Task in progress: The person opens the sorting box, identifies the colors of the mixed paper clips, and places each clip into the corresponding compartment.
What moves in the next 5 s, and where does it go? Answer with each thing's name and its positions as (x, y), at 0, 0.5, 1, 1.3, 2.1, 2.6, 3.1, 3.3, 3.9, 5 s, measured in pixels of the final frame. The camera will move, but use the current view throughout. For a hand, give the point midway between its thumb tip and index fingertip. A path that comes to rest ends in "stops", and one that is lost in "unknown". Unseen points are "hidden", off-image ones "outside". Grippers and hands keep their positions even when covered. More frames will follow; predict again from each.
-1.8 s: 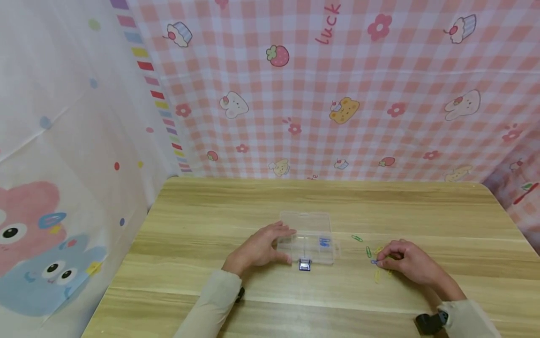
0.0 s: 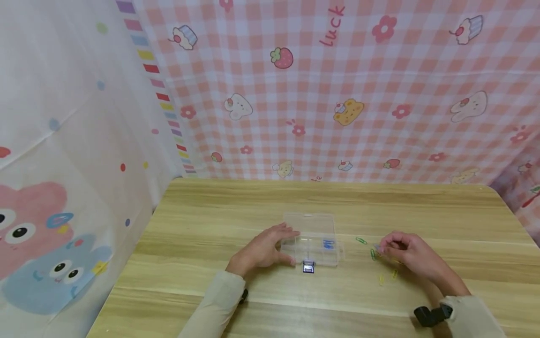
blue paper clip: (377, 248) (367, 238) (356, 234) (346, 232) (333, 235) (330, 236) hidden hidden hidden hidden
right hand: (374, 245) (365, 237) (352, 233) (343, 230) (332, 233) (331, 235) (341, 234) (354, 234) (375, 239) (376, 249)

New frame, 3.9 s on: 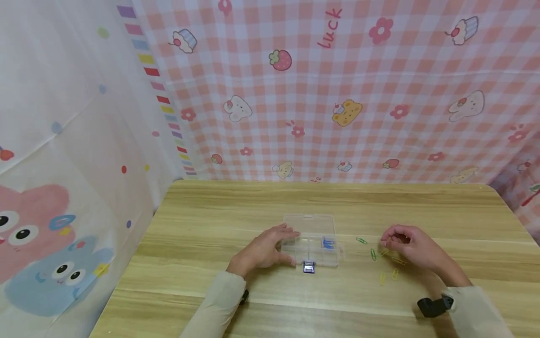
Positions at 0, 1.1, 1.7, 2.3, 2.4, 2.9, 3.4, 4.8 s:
yellow paper clip: (384, 252) (384, 254) (385, 255) (385, 255) (384, 255) (381, 251) (368, 243) (330, 246)
right hand: (375, 239) (376, 249) (377, 251) (376, 251) (376, 251) (376, 246) (364, 238) (328, 241)

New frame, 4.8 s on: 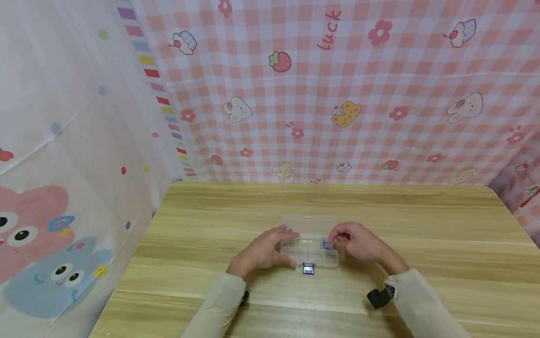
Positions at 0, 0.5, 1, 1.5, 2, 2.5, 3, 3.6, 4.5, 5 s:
yellow paper clip: (330, 247) (330, 253) (328, 259) stops
yellow paper clip: (396, 262) (396, 262) (396, 262) (396, 262) (396, 262) (398, 260) (397, 260) (395, 261) (394, 259) (384, 249)
right hand: (328, 242) (328, 246) (339, 248) (372, 254) (386, 258) (389, 255) (389, 257) (389, 258) (389, 254) (380, 247)

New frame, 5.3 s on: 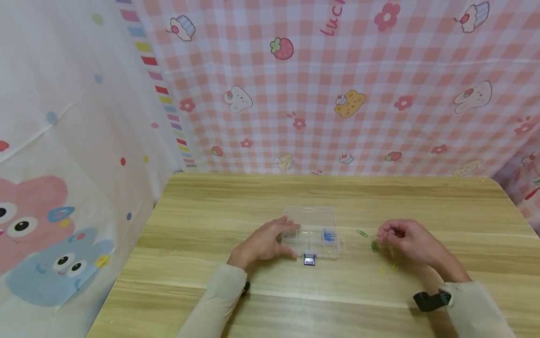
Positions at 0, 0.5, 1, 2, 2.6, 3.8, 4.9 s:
yellow paper clip: (375, 237) (363, 233) (347, 235) (332, 239) (330, 245) hidden hidden
right hand: (374, 235) (361, 231) (347, 233) (332, 238) (331, 241) (384, 249) (389, 259)

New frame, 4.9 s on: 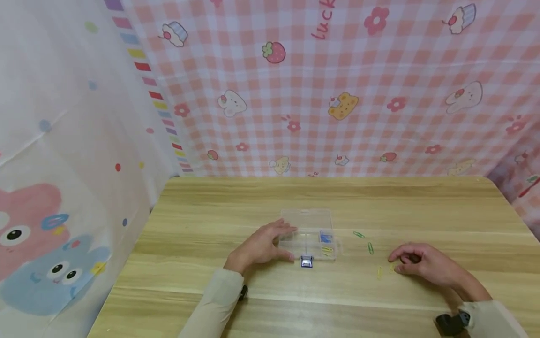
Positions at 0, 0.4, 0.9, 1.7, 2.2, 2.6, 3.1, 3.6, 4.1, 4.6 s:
yellow paper clip: (391, 267) (392, 266) (391, 267) (392, 261) (387, 255) (373, 248) (359, 246) (341, 243) (333, 245) (327, 248)
right hand: (386, 260) (387, 262) (387, 262) (388, 257) (382, 252) (369, 245) (356, 243) (340, 242) (333, 242) (328, 246)

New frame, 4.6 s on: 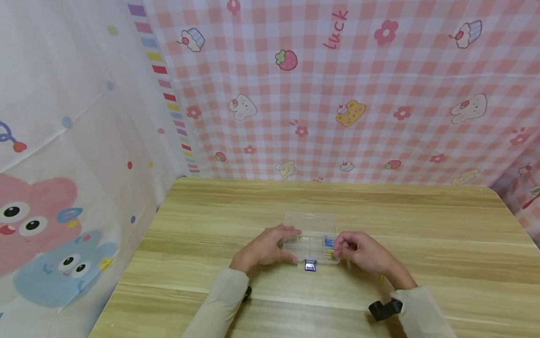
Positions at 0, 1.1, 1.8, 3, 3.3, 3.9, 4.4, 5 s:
yellow paper clip: (382, 278) (382, 278) (382, 278) (382, 277) (382, 277) (384, 274) (367, 265) (345, 250)
right hand: (333, 249) (367, 260) (379, 268) (377, 272) (378, 273) (380, 270) (366, 262) (346, 247)

